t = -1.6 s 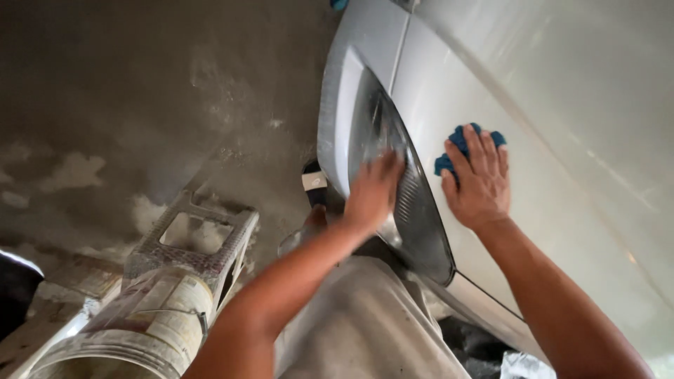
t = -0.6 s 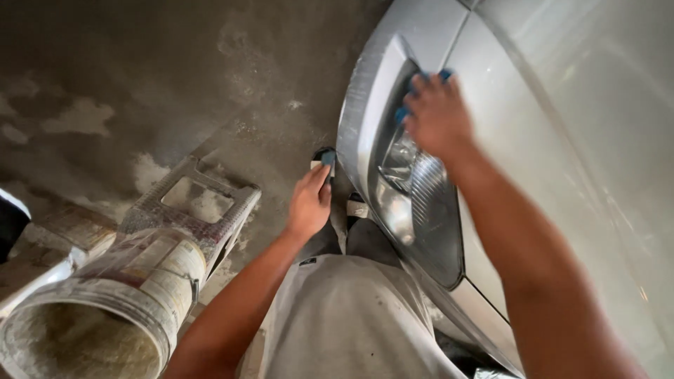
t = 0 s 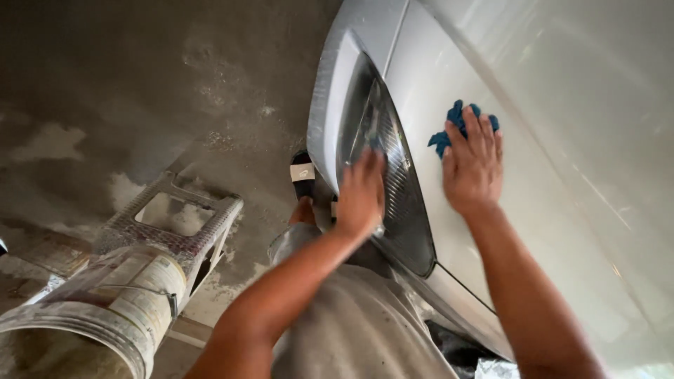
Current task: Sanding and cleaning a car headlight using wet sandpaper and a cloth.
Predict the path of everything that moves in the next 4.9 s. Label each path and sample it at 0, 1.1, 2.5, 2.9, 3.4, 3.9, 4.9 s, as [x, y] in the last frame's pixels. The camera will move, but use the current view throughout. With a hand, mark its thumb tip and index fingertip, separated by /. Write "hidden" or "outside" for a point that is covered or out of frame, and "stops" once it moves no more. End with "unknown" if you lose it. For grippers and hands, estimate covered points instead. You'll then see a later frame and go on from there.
small blue cloth: [461, 126] [475, 165] [465, 116] [462, 107] [461, 101] [458, 103] [339, 186]
dark gray sandpaper piece: [374, 149] [408, 240] [365, 80] [353, 128] [346, 151] [362, 152] [265, 255]
left hand: [377, 182]/[376, 153] [403, 269]/[417, 247] [365, 116]/[370, 90] [353, 159]/[358, 130] [345, 176]/[349, 148] [357, 177]/[363, 148] [271, 263]/[264, 244]
right hand: [448, 149]/[449, 124] [444, 149]/[447, 123] [444, 151]/[447, 125] [442, 152]/[445, 125] [443, 150]/[446, 124] [440, 151]/[446, 124] [347, 182]/[342, 156]

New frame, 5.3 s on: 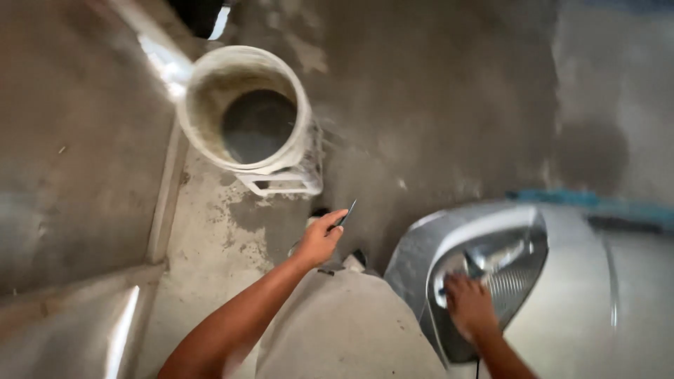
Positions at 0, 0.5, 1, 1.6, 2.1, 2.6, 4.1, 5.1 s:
small blue cloth: [455, 287] [368, 225] [170, 83] hidden hidden [217, 82] [263, 80] [222, 80]
dark gray sandpaper piece: [344, 216] [257, 175] [194, 136] [227, 109] [220, 109] [213, 105] [221, 99] [209, 96]
left hand: [340, 228]/[345, 211] [256, 194]/[258, 176] [194, 153]/[194, 134] [238, 135]/[230, 114] [235, 134]/[223, 114] [227, 129]/[216, 110] [213, 98]/[225, 84] [210, 94]/[218, 80]
right hand: [448, 295]/[446, 283] [385, 213]/[387, 225] [242, 89]/[235, 81] [266, 158]/[271, 155] [276, 151]/[271, 137] [268, 150]/[270, 148] [244, 32]/[249, 39] [153, 42]/[165, 41]

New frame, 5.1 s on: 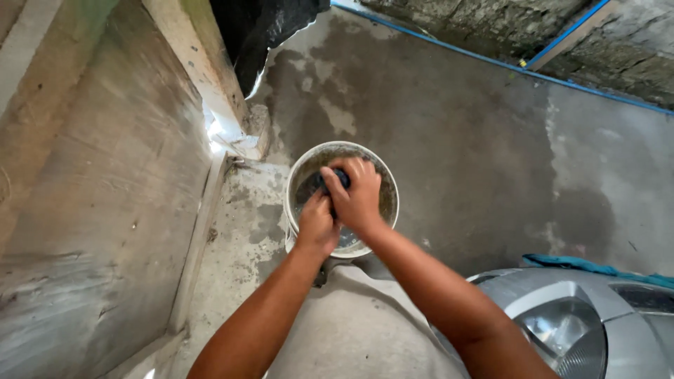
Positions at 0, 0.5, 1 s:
small blue cloth: [337, 179] [343, 180] [353, 177]
right hand: [328, 169]/[334, 166] [355, 157]/[345, 155] [347, 149]/[343, 160]

